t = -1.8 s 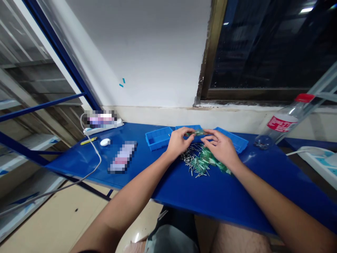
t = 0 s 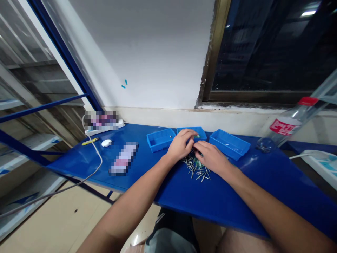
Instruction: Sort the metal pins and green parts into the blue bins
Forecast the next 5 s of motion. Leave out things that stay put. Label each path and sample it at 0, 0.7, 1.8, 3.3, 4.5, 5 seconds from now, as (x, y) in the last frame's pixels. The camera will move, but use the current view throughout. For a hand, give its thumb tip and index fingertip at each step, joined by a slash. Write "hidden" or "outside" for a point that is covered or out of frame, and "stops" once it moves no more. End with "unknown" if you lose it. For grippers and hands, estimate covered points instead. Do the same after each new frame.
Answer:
thin metal pin: hidden (199, 140) (201, 140) (213, 136) hidden hidden
left hand: (192, 139)/(200, 136) (196, 141)/(200, 138) (200, 139)/(200, 139) (198, 148)/(202, 146) (201, 145)/(199, 130) (201, 143)/(202, 139)
right hand: (197, 151)/(191, 150) (201, 143)/(200, 143) (203, 144)/(202, 140) (214, 132)/(213, 138) (203, 147)/(200, 142) (202, 145)/(201, 143)

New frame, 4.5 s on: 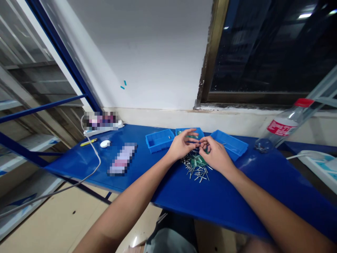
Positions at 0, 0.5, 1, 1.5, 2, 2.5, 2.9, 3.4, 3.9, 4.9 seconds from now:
thin metal pin: (200, 144) (199, 143) (197, 143) (198, 142) (198, 142) (219, 132) hidden hidden hidden hidden
left hand: (199, 146)/(198, 131) (200, 144)/(200, 139) (197, 146)/(198, 130) (199, 141)/(193, 128) (197, 143)/(201, 140) (198, 153)/(201, 152) (193, 150)/(199, 150) (195, 145)/(199, 136) (200, 144)/(200, 137) (197, 147)/(199, 135)
right hand: (202, 148)/(199, 142) (200, 145)/(199, 144) (199, 144)/(198, 144) (199, 145)/(197, 147) (200, 144)/(200, 146) (215, 132)/(211, 138) (201, 143)/(202, 149) (201, 146)/(198, 146) (204, 148)/(200, 140) (202, 144)/(200, 145)

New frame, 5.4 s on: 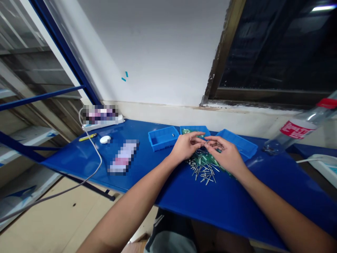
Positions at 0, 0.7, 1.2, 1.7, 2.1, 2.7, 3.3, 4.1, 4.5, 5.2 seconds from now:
thin metal pin: (205, 143) (205, 144) (203, 143) (205, 142) (223, 135) hidden hidden hidden hidden hidden
left hand: (203, 145)/(207, 134) (205, 143)/(205, 141) (204, 146)/(199, 143) (204, 143)/(200, 129) (212, 163)/(215, 152) (202, 149)/(208, 145) (210, 145)/(209, 130) (205, 142)/(205, 134) (210, 151)/(209, 140) (207, 142)/(204, 139)
right hand: (207, 146)/(205, 141) (207, 146)/(205, 145) (206, 144)/(204, 143) (206, 144)/(205, 146) (224, 132)/(220, 139) (210, 141)/(210, 142) (208, 142)/(210, 134) (207, 143)/(208, 140) (210, 139)/(210, 140) (208, 142)/(209, 137)

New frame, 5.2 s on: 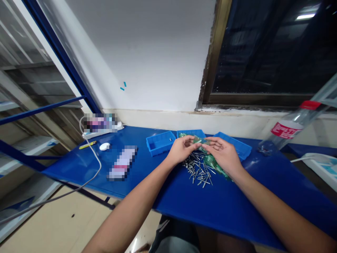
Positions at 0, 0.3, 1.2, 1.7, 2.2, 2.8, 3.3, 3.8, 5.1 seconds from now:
small green packet: (199, 142) (190, 135) hidden hidden hidden hidden hidden hidden hidden
left hand: (202, 146)/(200, 143) (186, 136)/(190, 133) (204, 148)/(207, 143) (201, 146)/(203, 144) (200, 146)/(203, 143) (197, 149)/(206, 142) (203, 149)/(206, 147) (200, 148)/(203, 146) (200, 149)/(202, 146)
right hand: (203, 145)/(205, 140) (204, 146)/(202, 145) (202, 156)/(198, 155) (198, 159)/(196, 160) (200, 157)/(195, 159) (202, 148)/(204, 144) (204, 145)/(207, 141) (204, 145)/(206, 144) (203, 147)/(202, 144)

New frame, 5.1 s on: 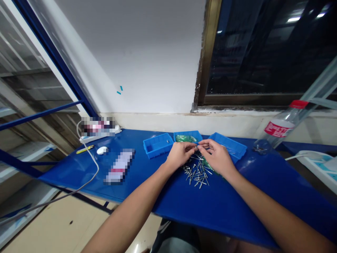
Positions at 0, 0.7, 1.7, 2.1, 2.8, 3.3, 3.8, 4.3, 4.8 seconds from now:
thin metal pin: hidden hidden hidden hidden (197, 147) (197, 149) (200, 148) (213, 137) hidden
left hand: (197, 150)/(198, 147) (193, 147)/(197, 142) (181, 140)/(186, 140) (195, 144)/(196, 147) (196, 153)/(198, 135) (195, 150)/(194, 134) (199, 152)/(195, 131) (195, 148)/(197, 141) (201, 161)/(206, 162)
right hand: (200, 148)/(199, 145) (199, 148)/(198, 142) (197, 155)/(192, 156) (200, 149)/(198, 142) (199, 149)/(198, 146) (199, 151)/(198, 144) (200, 150)/(203, 140) (215, 139)/(212, 137) (222, 143)/(214, 135)

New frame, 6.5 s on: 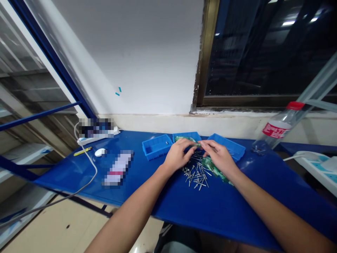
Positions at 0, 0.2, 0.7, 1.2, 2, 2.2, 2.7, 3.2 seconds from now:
small green packet: (197, 145) (197, 145) (197, 145) (199, 145) (198, 149) (191, 140) stops
left hand: (196, 149)/(199, 146) (197, 148)/(197, 143) (197, 150)/(195, 143) (196, 153)/(202, 147) (199, 153)/(203, 147) (190, 142)/(192, 140) (188, 143)/(186, 138) (192, 145)/(187, 134)
right hand: (202, 145)/(198, 144) (200, 149)/(199, 146) (199, 151)/(200, 145) (202, 146)/(201, 141) (202, 145)/(200, 144) (204, 141)/(201, 143) (195, 158)/(192, 155) (198, 157)/(193, 157)

